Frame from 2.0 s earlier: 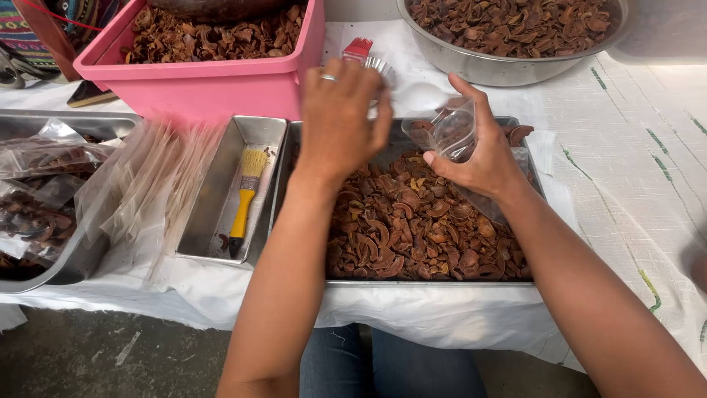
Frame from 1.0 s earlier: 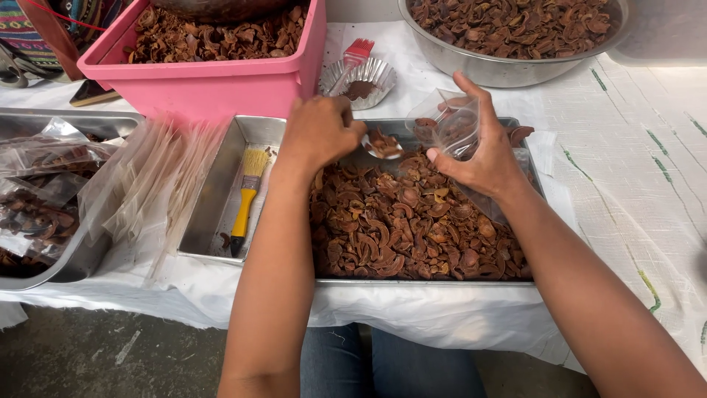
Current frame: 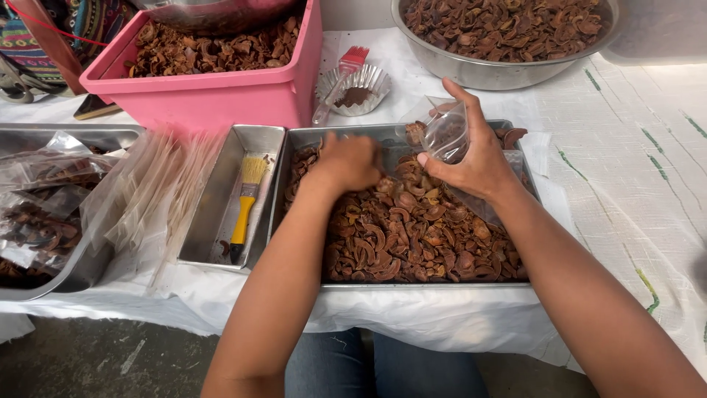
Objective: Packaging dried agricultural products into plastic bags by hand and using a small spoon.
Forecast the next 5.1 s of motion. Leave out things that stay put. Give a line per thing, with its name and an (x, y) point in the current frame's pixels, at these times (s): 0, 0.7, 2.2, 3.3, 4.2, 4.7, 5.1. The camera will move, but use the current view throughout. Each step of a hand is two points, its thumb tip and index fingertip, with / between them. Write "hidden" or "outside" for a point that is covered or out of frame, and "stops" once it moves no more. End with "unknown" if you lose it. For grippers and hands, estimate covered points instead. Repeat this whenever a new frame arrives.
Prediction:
white plastic spoon: (390, 116) (357, 116) (391, 166) (386, 106) (418, 128) (394, 118) (413, 139)
clear plastic bag of dried pieces: (452, 144) (440, 144) (450, 140) (446, 144) (451, 154) (465, 150) (460, 157)
left hand: (374, 181)/(373, 175) (336, 112)/(332, 113) (380, 160)/(379, 164) (367, 100)/(359, 111) (405, 129)/(390, 123) (390, 111)/(366, 99) (421, 133)/(393, 119)
right hand: (423, 159)/(450, 80) (414, 168)/(432, 88) (422, 163)/(451, 83) (412, 162)/(438, 84) (420, 171)/(448, 81) (431, 164)/(474, 62) (426, 175)/(461, 73)

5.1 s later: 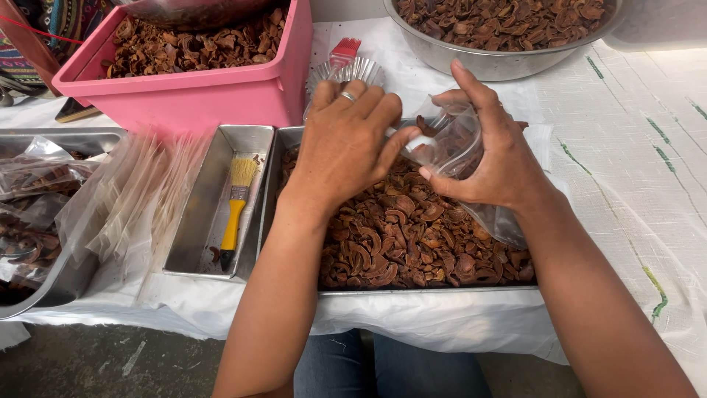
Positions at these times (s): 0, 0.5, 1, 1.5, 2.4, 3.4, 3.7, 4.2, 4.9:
white plastic spoon: (411, 139) (404, 130) (408, 110) (457, 147) (474, 214) (439, 161) (390, 160) (334, 148) (382, 169)
clear plastic bag of dried pieces: (461, 157) (468, 152) (483, 148) (520, 73) (533, 69) (540, 70) (526, 81) (463, 115) (439, 113)
left hand: (419, 132)/(389, 118) (400, 111)/(377, 102) (397, 97)/(372, 101) (468, 190)/(447, 160) (452, 174)/(452, 175) (418, 157)/(425, 151) (370, 155)/(369, 153) (309, 150)/(312, 154) (373, 166)/(372, 173)
right hand: (424, 176)/(460, 68) (430, 175)/(473, 66) (443, 140)/(511, 47) (500, 29)/outside (531, 66)/outside (527, 72)/outside (505, 85)/outside (444, 123)/(478, 29) (422, 130)/(453, 45)

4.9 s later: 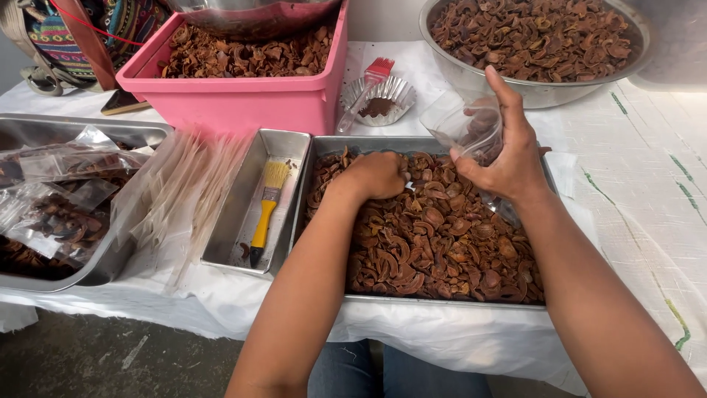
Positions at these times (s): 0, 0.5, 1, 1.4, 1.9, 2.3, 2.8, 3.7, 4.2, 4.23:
white plastic spoon: (409, 184) (389, 165) (397, 131) (380, 110) (402, 154) (411, 179) (382, 147) (375, 157) hidden hidden
clear plastic bag of dried pieces: (473, 135) (465, 137) (442, 154) (469, 138) (473, 135) (471, 137) (462, 141) stops
left hand: (400, 180)/(398, 187) (373, 149)/(370, 159) (379, 127)/(378, 126) (359, 106)/(350, 109) (383, 162)/(388, 143) (402, 176)/(405, 185) (361, 126)/(361, 148) (354, 149)/(354, 139) (390, 184)/(405, 196) (391, 184)/(404, 195)
right hand: (454, 149)/(492, 74) (443, 155)/(480, 78) (433, 178)/(440, 98) (445, 152)/(481, 75) (450, 149)/(490, 73) (452, 150)/(487, 73) (442, 157)/(472, 80) stops

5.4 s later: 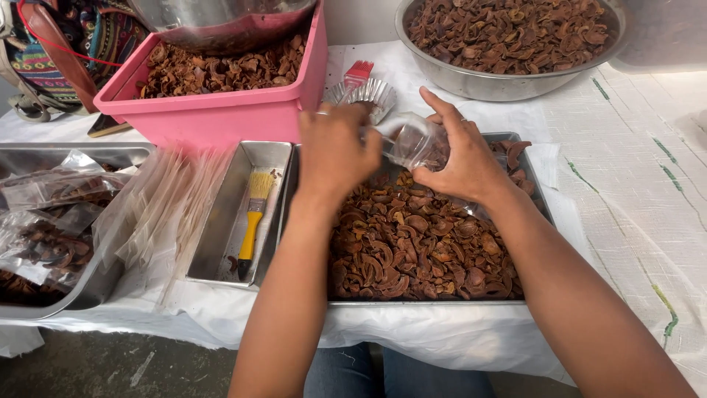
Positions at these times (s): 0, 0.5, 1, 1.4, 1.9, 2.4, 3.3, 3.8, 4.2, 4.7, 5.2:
white plastic spoon: (387, 137) (356, 149) (386, 186) (367, 160) (407, 127) (357, 156) (387, 172) (353, 119) (369, 107) (372, 141) (375, 170)
clear plastic bag of dried pieces: (425, 149) (441, 141) (436, 139) (441, 138) (431, 148) (442, 139) (443, 137) (434, 143) (437, 139) stops
left hand: (372, 137)/(368, 132) (337, 146)/(327, 142) (381, 182)/(386, 185) (353, 154)/(350, 156) (399, 135)/(393, 126) (334, 147)/(335, 137) (370, 160)/(367, 166) (331, 119)/(328, 117) (348, 107)/(343, 106) (381, 184)/(392, 191) (360, 151)/(355, 158)
right hand: (415, 173)/(425, 93) (423, 164)/(444, 83) (421, 164)/(441, 80) (420, 163)/(444, 79) (414, 172)/(431, 91) (422, 162)/(449, 81) (422, 157)/(453, 78) (417, 167)/(435, 83) (420, 163)/(448, 81) stops

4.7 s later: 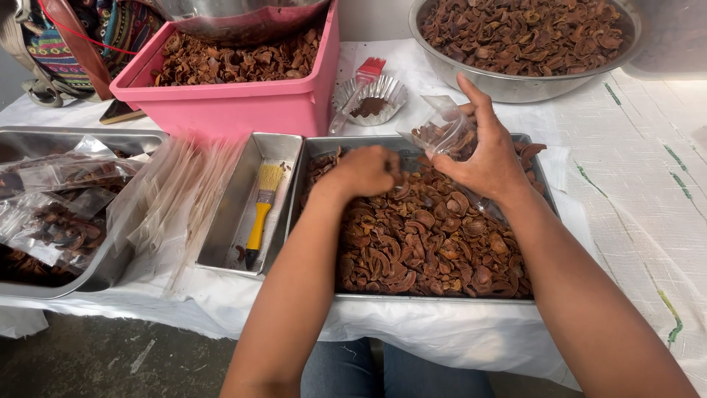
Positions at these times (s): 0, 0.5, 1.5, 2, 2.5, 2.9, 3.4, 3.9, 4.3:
white plastic spoon: (383, 138) (384, 167) (369, 112) (409, 188) (381, 158) (387, 120) (400, 99) (411, 75) (451, 102)
clear plastic bag of dried pieces: (451, 137) (451, 137) (445, 142) (452, 136) (451, 136) (440, 143) (469, 133) (492, 124) (536, 118)
left hand: (389, 181)/(399, 188) (370, 147)/(365, 154) (349, 117)/(345, 109) (401, 176)/(403, 183) (358, 139)/(365, 144) (362, 121)/(361, 118) (371, 102)/(367, 94) (371, 92)/(367, 81) (446, 119)/(422, 106)
right hand: (431, 158)/(462, 77) (430, 158)/(462, 78) (430, 164)/(456, 84) (434, 156)/(468, 76) (432, 156)/(469, 74) (425, 167)/(450, 87) (435, 145)/(502, 60) (466, 126)/(532, 50) (570, 92)/(584, 29)

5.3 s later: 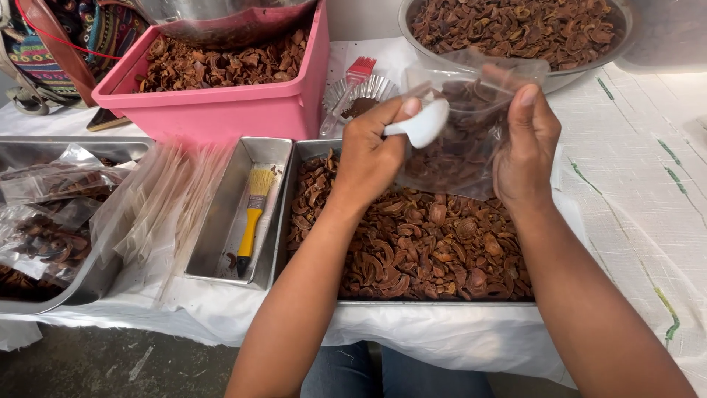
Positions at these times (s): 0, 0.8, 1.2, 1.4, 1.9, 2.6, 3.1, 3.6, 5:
white plastic spoon: (415, 125) (429, 156) (424, 164) (423, 159) (223, 90) outside (51, 60) (35, 54) (175, 124)
clear plastic bag of dried pieces: (462, 130) (459, 144) (447, 149) (447, 157) (212, 30) (105, 35) (123, 68) (120, 68) (110, 66)
left hand: (415, 119)/(429, 93) (440, 120)/(445, 127) (433, 119)/(441, 118) (432, 114)/(442, 108) outside (10, 7)/(28, 26) (68, 71)/(87, 101) (62, 66)/(95, 94) (133, 162)/(90, 61)
right hand: (530, 94)/(487, 81) (520, 89)/(483, 102) (494, 90)/(474, 108) (489, 91)/(473, 108) (486, 101)/(492, 63) (470, 107)/(483, 67) (462, 111)/(476, 69) stops

